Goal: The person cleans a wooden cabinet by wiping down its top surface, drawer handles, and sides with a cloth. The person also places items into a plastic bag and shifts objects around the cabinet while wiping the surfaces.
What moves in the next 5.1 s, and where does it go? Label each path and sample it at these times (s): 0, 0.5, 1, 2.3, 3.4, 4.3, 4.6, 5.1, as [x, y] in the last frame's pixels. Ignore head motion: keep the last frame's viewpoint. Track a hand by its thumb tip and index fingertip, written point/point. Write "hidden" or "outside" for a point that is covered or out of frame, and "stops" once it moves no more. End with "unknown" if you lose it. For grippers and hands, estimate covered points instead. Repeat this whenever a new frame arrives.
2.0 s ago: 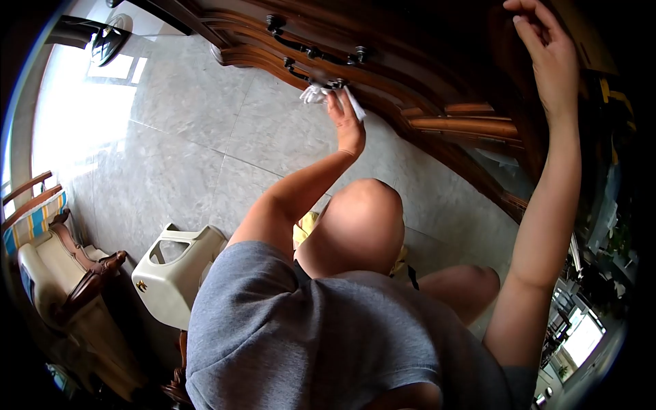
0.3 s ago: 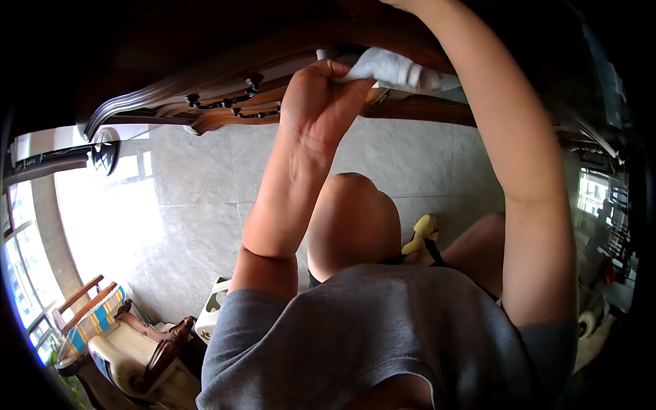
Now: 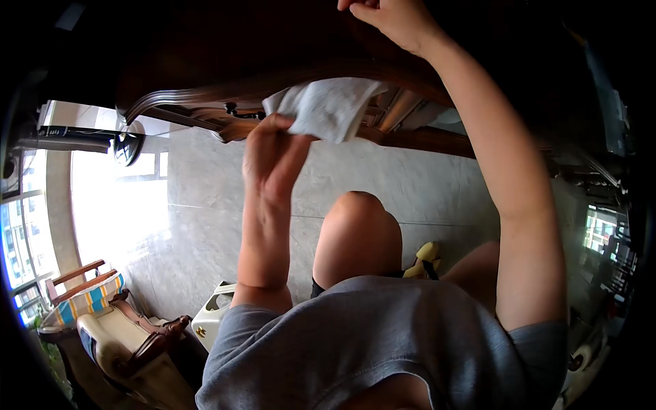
white cleaning cloth: [328, 106] [278, 59] [252, 60] outside [213, 8] outside outside [138, 63]
left hand: [286, 122]/[296, 83] [326, 115]/[303, 66] [356, 63]/[338, 16] outside [239, 22]/outside outside outside [161, 51]/[142, 45]
right hand: [351, 7]/[348, 8] [351, 11]/[345, 12] [353, 13]/[343, 10] [344, 13]/[344, 10] [346, 8]/[346, 4] outside outside outside

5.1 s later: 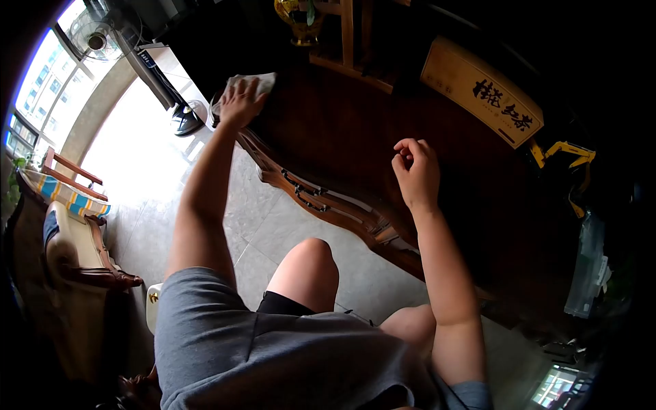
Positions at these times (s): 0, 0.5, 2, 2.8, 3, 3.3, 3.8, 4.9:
white cleaning cloth: [246, 90] [240, 94] [240, 86] [305, 37] [284, 33] [238, 67] [276, 67] [259, 126]
left hand: [265, 96]/[256, 78] [262, 97]/[252, 78] [254, 92]/[248, 72] [298, 49]/[302, 39] [280, 35]/[286, 32] [230, 76]/[239, 64] [268, 72]/[275, 76] [261, 121]/[260, 130]
right hand: [398, 156]/[399, 150] [370, 157]/[374, 126] [305, 101]/[306, 96] [286, 88]/[290, 88] stops

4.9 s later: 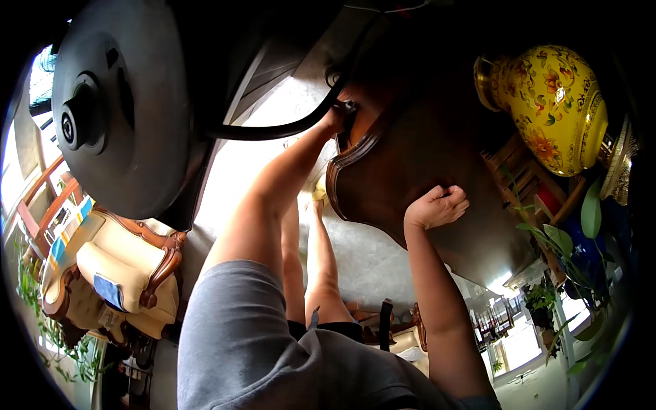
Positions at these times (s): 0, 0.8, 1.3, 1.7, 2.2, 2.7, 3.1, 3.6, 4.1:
white cleaning cloth: [347, 107] hidden hidden [354, 91] [405, 29] [340, 96] [394, 43] [336, 110] hidden
left hand: [355, 107]/[346, 107] [351, 53]/[330, 48] [350, 46]/[332, 39] [356, 83]/[350, 65] [410, 40]/[408, 27] [345, 105]/[343, 96] [376, 69]/[378, 61] [336, 118]/[337, 116] [329, 162]/[339, 150]

